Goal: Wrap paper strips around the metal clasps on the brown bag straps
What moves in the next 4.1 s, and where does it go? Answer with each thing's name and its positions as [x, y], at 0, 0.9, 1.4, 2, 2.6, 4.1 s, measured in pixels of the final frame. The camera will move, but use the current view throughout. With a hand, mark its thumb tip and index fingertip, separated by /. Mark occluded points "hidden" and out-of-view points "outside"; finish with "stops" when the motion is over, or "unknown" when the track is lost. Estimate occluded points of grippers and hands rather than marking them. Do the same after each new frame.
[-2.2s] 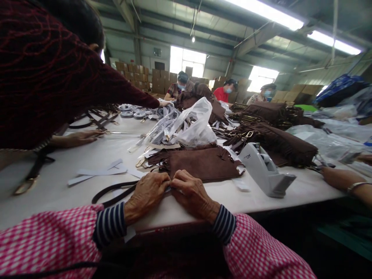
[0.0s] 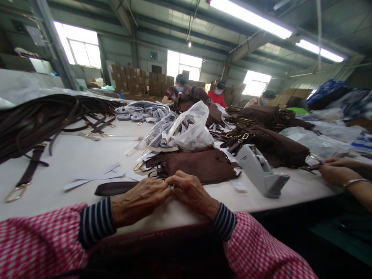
piece of clear tape: hidden hidden hidden [280, 170] [286, 183] [171, 191]
right hand: [172, 191]/[167, 186] [172, 191]/[172, 196] [288, 168]/[289, 174] [282, 171]/[284, 172] [285, 185]/[293, 191] [169, 190]/[174, 195]

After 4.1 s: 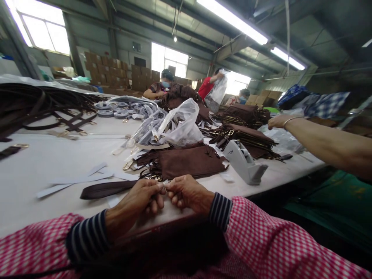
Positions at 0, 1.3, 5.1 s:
wrapped zipper pull tab: [162, 188] [154, 178] [170, 194]
left hand: [169, 184]/[164, 194] [161, 181]/[157, 193] unknown
right hand: [163, 186]/[168, 191] [156, 181]/[158, 179] [220, 120]/[220, 127]

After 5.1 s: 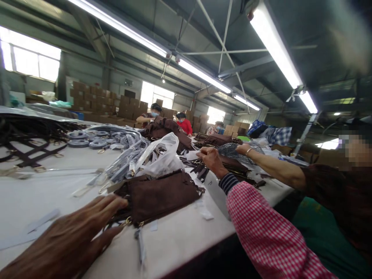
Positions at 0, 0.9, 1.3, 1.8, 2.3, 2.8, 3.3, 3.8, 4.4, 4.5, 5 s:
brown wrist strap loop: hidden outside [58, 259] outside [36, 278] outside outside outside outside [70, 275] [114, 241]
right hand: [197, 154]/[198, 159] outside [73, 263]/[70, 261] outside/[52, 278] outside outside outside outside [89, 272]/[85, 270] [99, 261]/[98, 262] [118, 249]/[110, 234]

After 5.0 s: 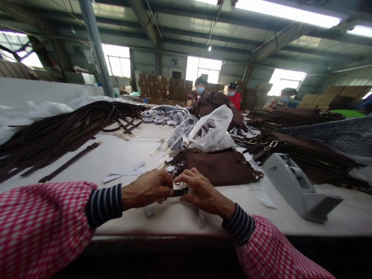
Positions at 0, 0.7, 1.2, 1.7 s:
brown wrist strap loop: [178, 191] [163, 186] [166, 184] [174, 183]
clear plastic sleeve: [152, 206] [156, 186] [156, 184] [168, 184]
left hand: [172, 194]/[169, 200] [169, 183]/[162, 184] [164, 188]/[154, 191] [179, 185]/[170, 190]
right hand: [181, 198]/[175, 186] [181, 189]/[180, 182] stops

